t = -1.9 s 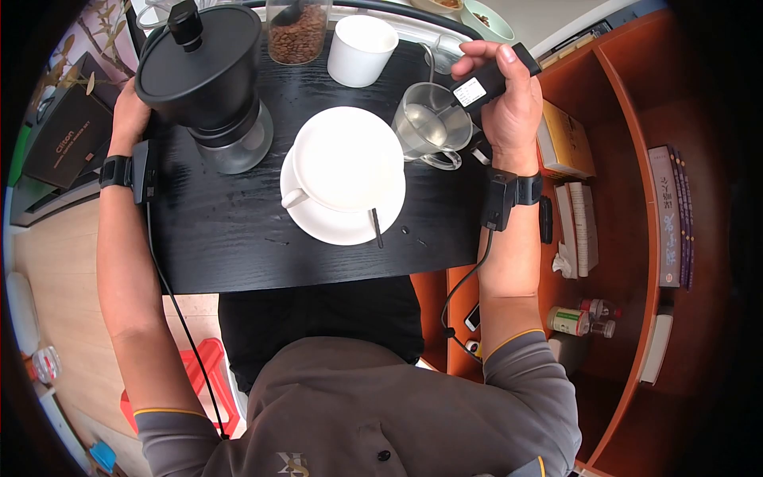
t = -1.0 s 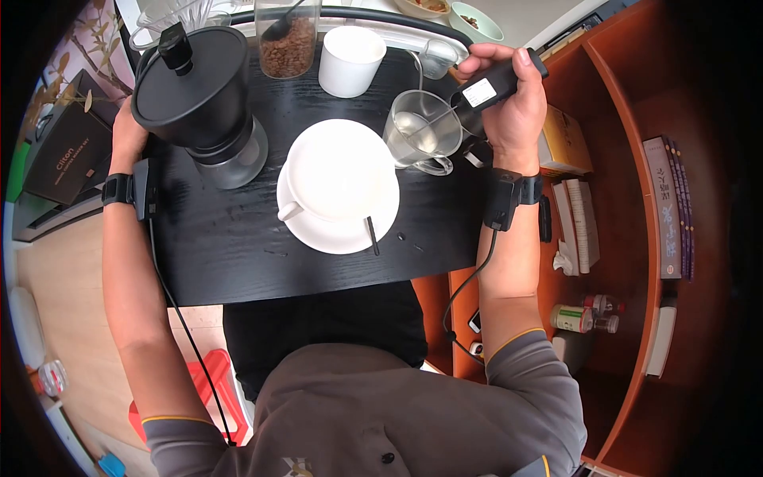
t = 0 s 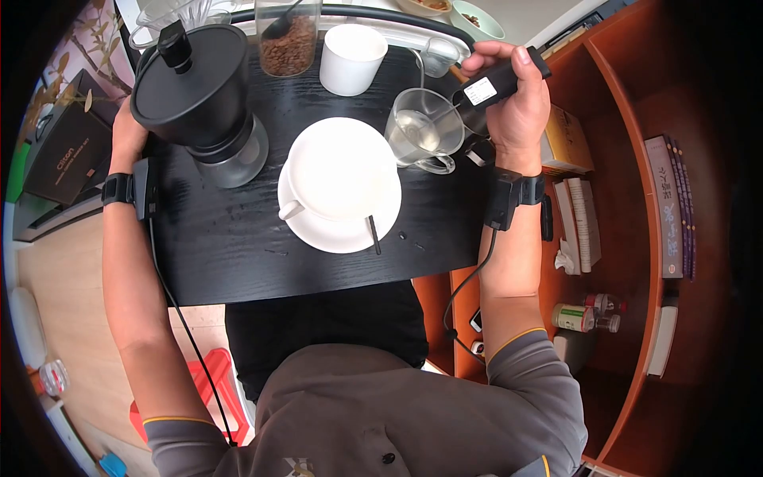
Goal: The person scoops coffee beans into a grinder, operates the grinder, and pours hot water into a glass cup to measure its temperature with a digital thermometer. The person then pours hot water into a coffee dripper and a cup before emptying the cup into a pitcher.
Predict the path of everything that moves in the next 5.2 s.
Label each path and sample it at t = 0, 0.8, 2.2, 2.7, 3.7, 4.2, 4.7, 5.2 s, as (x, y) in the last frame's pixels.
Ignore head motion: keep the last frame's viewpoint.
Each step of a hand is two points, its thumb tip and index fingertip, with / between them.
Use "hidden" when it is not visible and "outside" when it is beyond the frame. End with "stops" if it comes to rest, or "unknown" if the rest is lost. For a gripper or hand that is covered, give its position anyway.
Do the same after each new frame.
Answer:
black digital probe thermometer: (497, 82) (497, 83) (493, 82) (498, 82) (495, 83) (493, 84) (487, 83) (481, 85)
right hand: (526, 51)/(479, 45) (521, 50)/(475, 45) (519, 50)/(475, 46) (523, 50)/(479, 44) (518, 49)/(476, 44) (519, 51)/(473, 44) (511, 50)/(465, 45) (500, 51)/(457, 49)

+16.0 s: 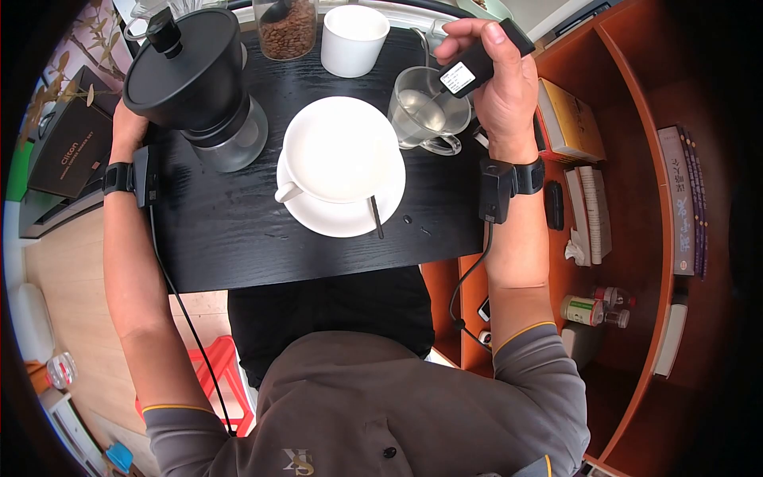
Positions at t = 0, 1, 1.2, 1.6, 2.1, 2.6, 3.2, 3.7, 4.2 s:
black digital probe thermometer: (477, 63) (480, 60) (489, 57) (499, 56) (485, 64) (497, 59) (493, 60) stops
right hand: (494, 27)/(450, 27) (482, 29)/(446, 28) (498, 27)/(457, 26) (509, 26)/(466, 24) (485, 36)/(452, 46) (491, 33)/(451, 37) stops

